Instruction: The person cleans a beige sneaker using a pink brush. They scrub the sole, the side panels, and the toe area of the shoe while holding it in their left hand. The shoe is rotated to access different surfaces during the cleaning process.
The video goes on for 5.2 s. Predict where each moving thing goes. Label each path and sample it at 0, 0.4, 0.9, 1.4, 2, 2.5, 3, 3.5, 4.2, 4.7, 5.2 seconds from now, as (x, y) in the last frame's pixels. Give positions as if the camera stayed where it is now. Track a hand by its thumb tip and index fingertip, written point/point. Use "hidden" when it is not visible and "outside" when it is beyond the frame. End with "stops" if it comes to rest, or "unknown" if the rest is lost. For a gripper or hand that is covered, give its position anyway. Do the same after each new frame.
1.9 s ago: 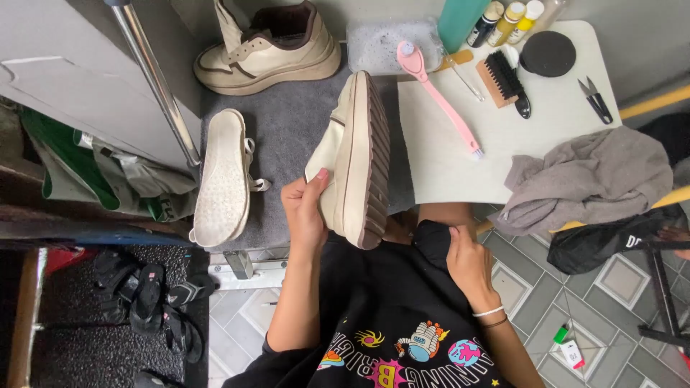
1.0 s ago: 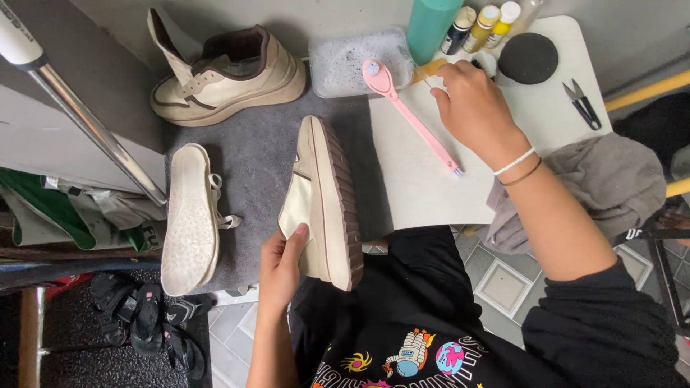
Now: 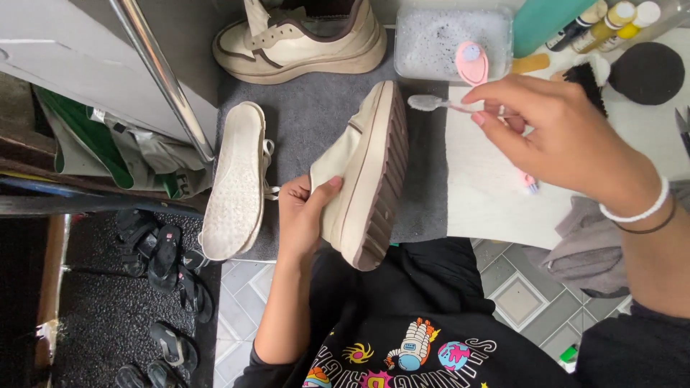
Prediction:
beige sneaker: (361, 175) (369, 180) (376, 186) (378, 184) (372, 171) (377, 153) (393, 184) (414, 167) (407, 162) (408, 156) (412, 160)
clear toothbrush: (461, 107) (449, 142) (448, 143) (472, 134) (469, 133) (485, 130) (525, 154) (507, 161) (482, 155) (486, 141) (489, 140)
left hand: (338, 180)/(312, 206) (342, 196)/(323, 226) (334, 203)/(324, 204) (374, 280)/(350, 231) (365, 225)/(328, 190) (382, 199)/(335, 161) (388, 232)/(400, 138) (401, 208)/(430, 120) (398, 204)/(432, 119) (411, 211)/(432, 111) (413, 212)/(444, 119)
right hand: (481, 117)/(470, 107) (473, 149)/(460, 143) (468, 151)/(455, 147) (488, 143)/(481, 136) (486, 139)/(478, 132) (499, 137)/(494, 129) (559, 157)/(552, 150) (555, 164)/(548, 160) (524, 169)/(519, 168) (528, 156)/(527, 156) (535, 155)/(535, 155)

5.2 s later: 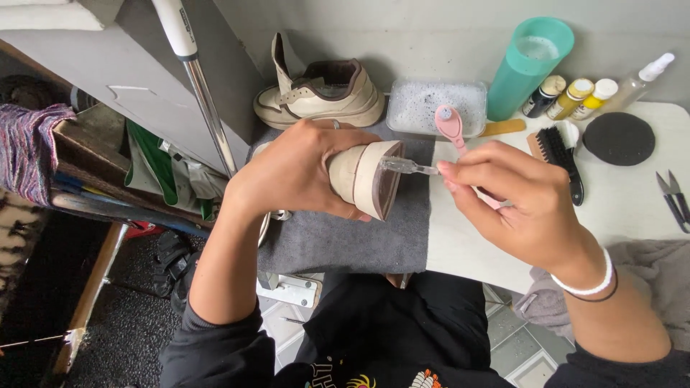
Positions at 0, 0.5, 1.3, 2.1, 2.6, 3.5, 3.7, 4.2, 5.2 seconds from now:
beige sneaker: (363, 177) (367, 173) (362, 173) (356, 171) (355, 172) (368, 168) (367, 164) (364, 157) (350, 144)
clear toothbrush: (431, 170) (434, 172) (421, 199) (422, 162) (408, 174) (423, 167) (426, 149) (419, 160) (442, 153)
left hand: (364, 218)/(387, 148) (369, 217)/(386, 146) (366, 218)/(385, 147) (359, 213)/(378, 143) (358, 214)/(376, 144) (366, 211)/(384, 147) (366, 207)/(383, 147) (368, 204)/(378, 138) (365, 182)/(338, 155)
right hand: (450, 177)/(446, 175) (450, 178)/(449, 177) (436, 205)/(430, 203) (442, 170)/(437, 165) (431, 182)/(426, 176) (446, 177)/(439, 169) (451, 164)/(444, 155) (447, 176)/(442, 169) (455, 175)/(455, 163)

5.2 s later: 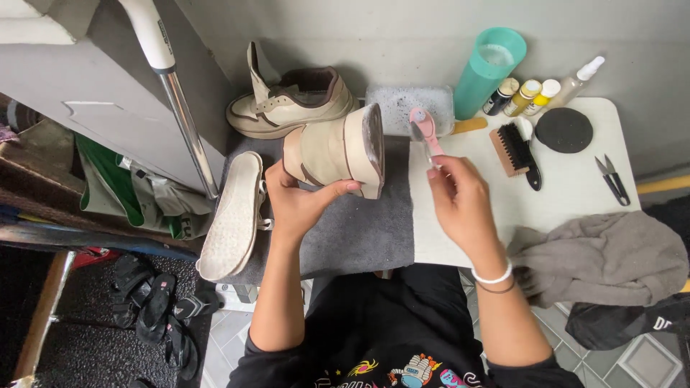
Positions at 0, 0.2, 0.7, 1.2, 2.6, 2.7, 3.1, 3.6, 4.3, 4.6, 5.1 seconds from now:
beige sneaker: (336, 151) (323, 152) (300, 185) (303, 192) (318, 183) (319, 182) (323, 171) (322, 174) (329, 174) (330, 175) (334, 171)
clear toothbrush: (427, 154) (396, 151) (379, 148) (382, 149) (381, 160) stops
pink long-handled brush: (434, 147) (434, 147) (434, 147) (434, 147) (455, 113) (460, 113) (453, 137) (445, 140) (447, 144) (449, 152) (408, 150)
left hand: (354, 186)/(326, 162) (347, 179)/(326, 164) (283, 170)/(276, 165) (249, 161)/(260, 173) (300, 145)/(283, 147) (300, 145)/(283, 148) (292, 154)/(277, 151) (294, 151)/(282, 150) (299, 156)/(295, 149) (303, 148)/(299, 145) (313, 141)/(315, 142)
right hand: (435, 172)/(433, 162) (406, 164)/(399, 160) (381, 161)/(383, 157) (377, 164)/(386, 155) (481, 137)/(475, 124) (482, 137)/(477, 125) (465, 161)/(462, 149) (461, 163)/(459, 150) (461, 168)/(459, 156) (463, 170)/(462, 157) (446, 164)/(432, 142)

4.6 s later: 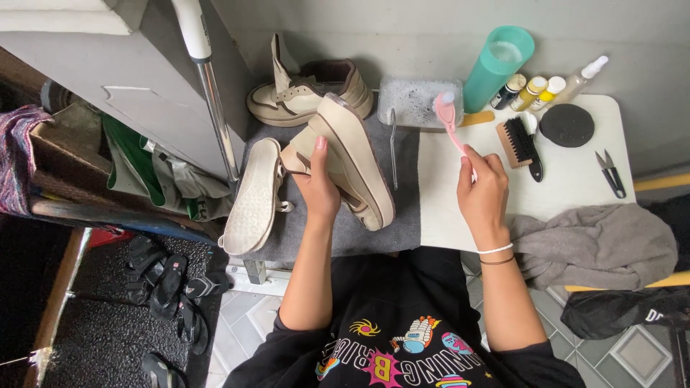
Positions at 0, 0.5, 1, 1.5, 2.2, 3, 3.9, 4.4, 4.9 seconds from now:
beige sneaker: (346, 160) (350, 157) (353, 153) (354, 154) (347, 152) (348, 149) (370, 158) (385, 162) (389, 167)
pink long-handled brush: (456, 140) (427, 126) (405, 160) (401, 155) (403, 189) (409, 215) (422, 143) (431, 130) (440, 136)
left hand: (323, 134)/(319, 132) (332, 128)/(333, 129) (333, 124)/(339, 125) (331, 124)/(339, 124) (324, 126)/(327, 121) (320, 132)/(324, 124) (355, 133)/(369, 131) (385, 147)/(390, 169) (390, 146)/(393, 174)
right hand: (467, 160)/(467, 148) (453, 151)/(441, 132) (430, 189)/(414, 171) (424, 183)/(408, 163) (426, 216)/(410, 198) (429, 242)/(415, 224) (456, 175)/(433, 157) (473, 170)/(446, 137) (484, 173)/(456, 145)

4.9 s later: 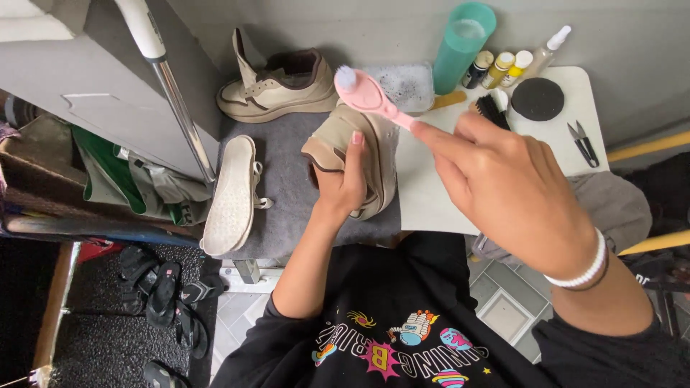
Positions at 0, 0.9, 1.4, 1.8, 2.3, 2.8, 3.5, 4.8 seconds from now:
beige sneaker: (356, 154) (328, 143) (321, 137) (312, 138) (310, 138) (311, 135) (307, 137) (305, 134)
pink long-handled brush: (402, 119) (372, 131) (384, 180) (387, 198) (380, 188) (379, 178) (385, 197) (388, 206)
left hand: (355, 133)/(361, 161) (297, 118)/(299, 102) (295, 108)/(291, 97) (282, 106)/(274, 99) (276, 108)/(268, 101) (270, 103)/(274, 93) (265, 107)/(262, 102) (260, 103)/(258, 96)
right hand: (447, 153)/(417, 126) (404, 160)/(382, 138) (406, 202)/(389, 184) (410, 223)/(395, 205) (401, 209)/(386, 191) (402, 201)/(384, 181) (409, 221)/(393, 202) (402, 226)/(394, 208)

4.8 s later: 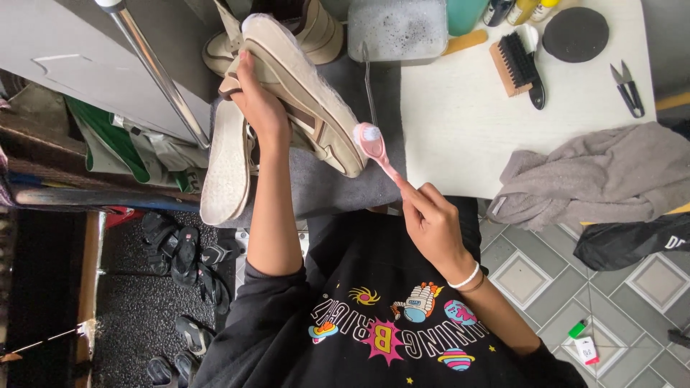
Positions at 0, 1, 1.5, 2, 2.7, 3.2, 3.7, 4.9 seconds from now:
beige sneaker: (299, 95) (304, 95) (309, 94) (319, 91) (328, 97) (330, 97) (342, 105) (351, 114)
pink long-handled brush: (391, 172) (398, 187) (398, 186) (398, 167) (398, 157) (393, 155) (385, 74) (431, 62)
left hand: (243, 61)/(244, 52) (244, 60)/(249, 51) (259, 54)/(262, 47) (272, 48)/(275, 39) (297, 61)/(292, 47) (295, 58)/(296, 41) (317, 68)/(332, 57) (332, 77)/(350, 93)
right hand: (408, 194)/(397, 175) (415, 209)/(405, 190) (415, 210)/(404, 190) (420, 190)/(405, 170) (422, 185)/(405, 163) (415, 182)/(399, 159) (417, 114)/(395, 88) (500, 82)/(449, 64)

